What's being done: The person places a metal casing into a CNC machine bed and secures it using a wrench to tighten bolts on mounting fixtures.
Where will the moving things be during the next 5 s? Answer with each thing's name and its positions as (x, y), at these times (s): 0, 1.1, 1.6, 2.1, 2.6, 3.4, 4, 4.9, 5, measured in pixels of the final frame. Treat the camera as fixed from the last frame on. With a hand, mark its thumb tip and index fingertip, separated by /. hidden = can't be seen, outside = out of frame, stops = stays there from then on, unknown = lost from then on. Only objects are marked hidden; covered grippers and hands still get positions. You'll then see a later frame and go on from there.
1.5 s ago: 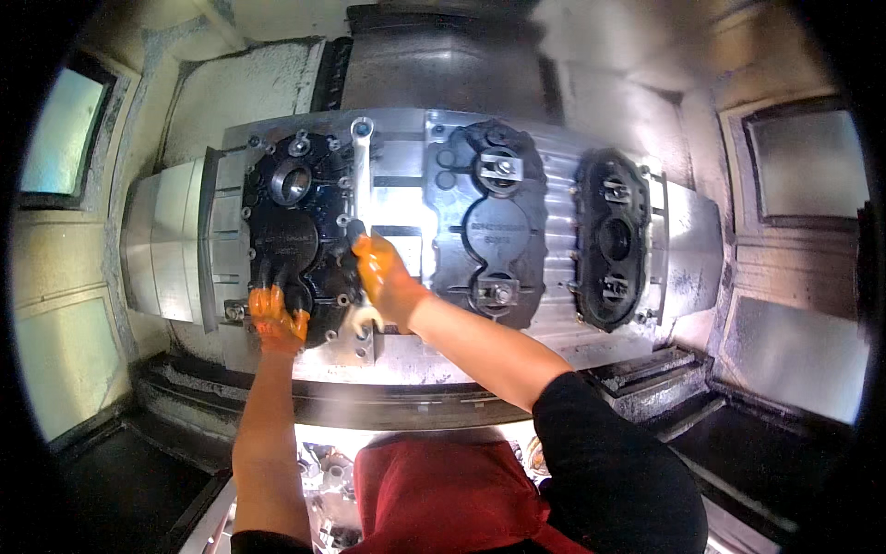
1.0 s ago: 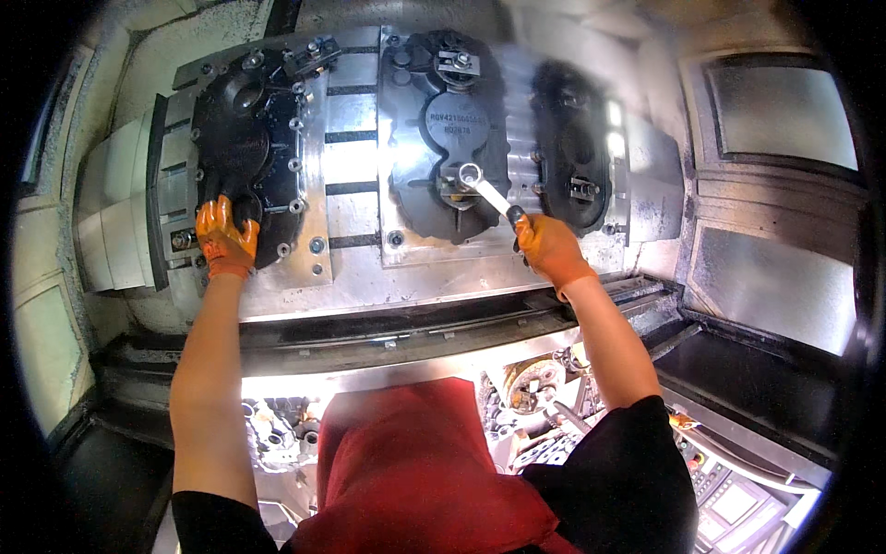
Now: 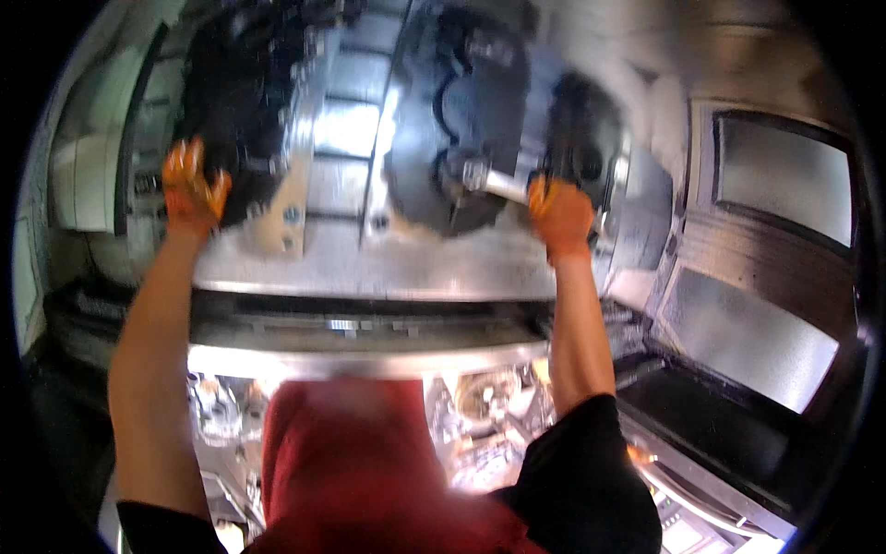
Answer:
silver combination wrench: (518, 191) (541, 68) (601, 52) (560, 93) (555, 91) (527, 85) hidden (521, 88) (534, 87)
right hand: (537, 185)/(545, 201) (557, 63)/(567, 75) (587, 74)/(582, 62) (544, 127)/(553, 106) (552, 107)/(533, 96) (539, 92)/(502, 92) (533, 99)/(500, 99) (535, 100)/(499, 103) (546, 99)/(509, 99)

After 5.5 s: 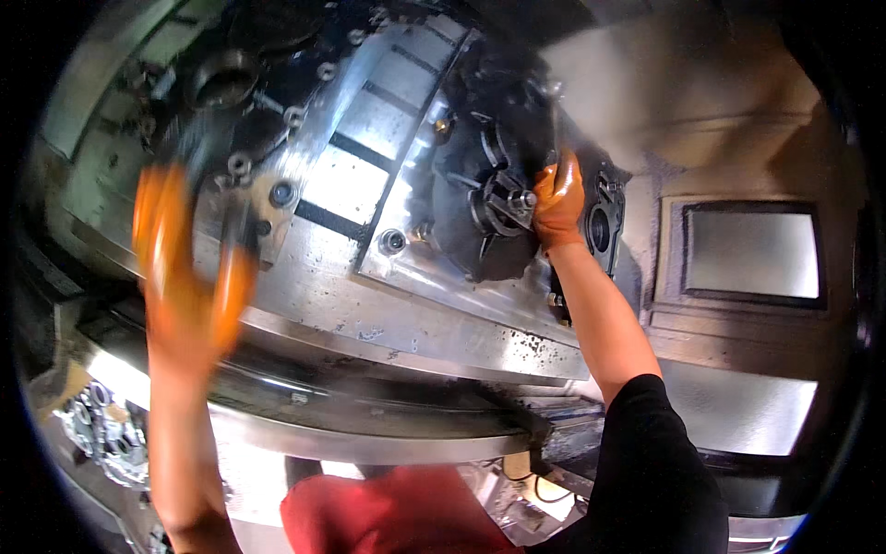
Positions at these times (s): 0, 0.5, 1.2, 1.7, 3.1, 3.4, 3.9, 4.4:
silver combination wrench: (558, 143) (561, 232) (536, 253) (563, 127) (574, 138) (618, 230) (591, 178) (540, 102)
left hand: (224, 232)/(186, 172) (237, 109)/(225, 58) (253, 125)/(233, 81) (225, 135)/(213, 82) (225, 130)/(211, 83) (208, 134)/(189, 91) (236, 130)/(223, 82) (254, 132)/(234, 93)
right hand: (546, 164)/(562, 146) (573, 247)/(576, 254) (549, 258)/(557, 257) (576, 133)/(577, 154) (595, 145)/(590, 158) (626, 237)/(618, 250) (613, 234)/(607, 246) (557, 116)/(550, 127)

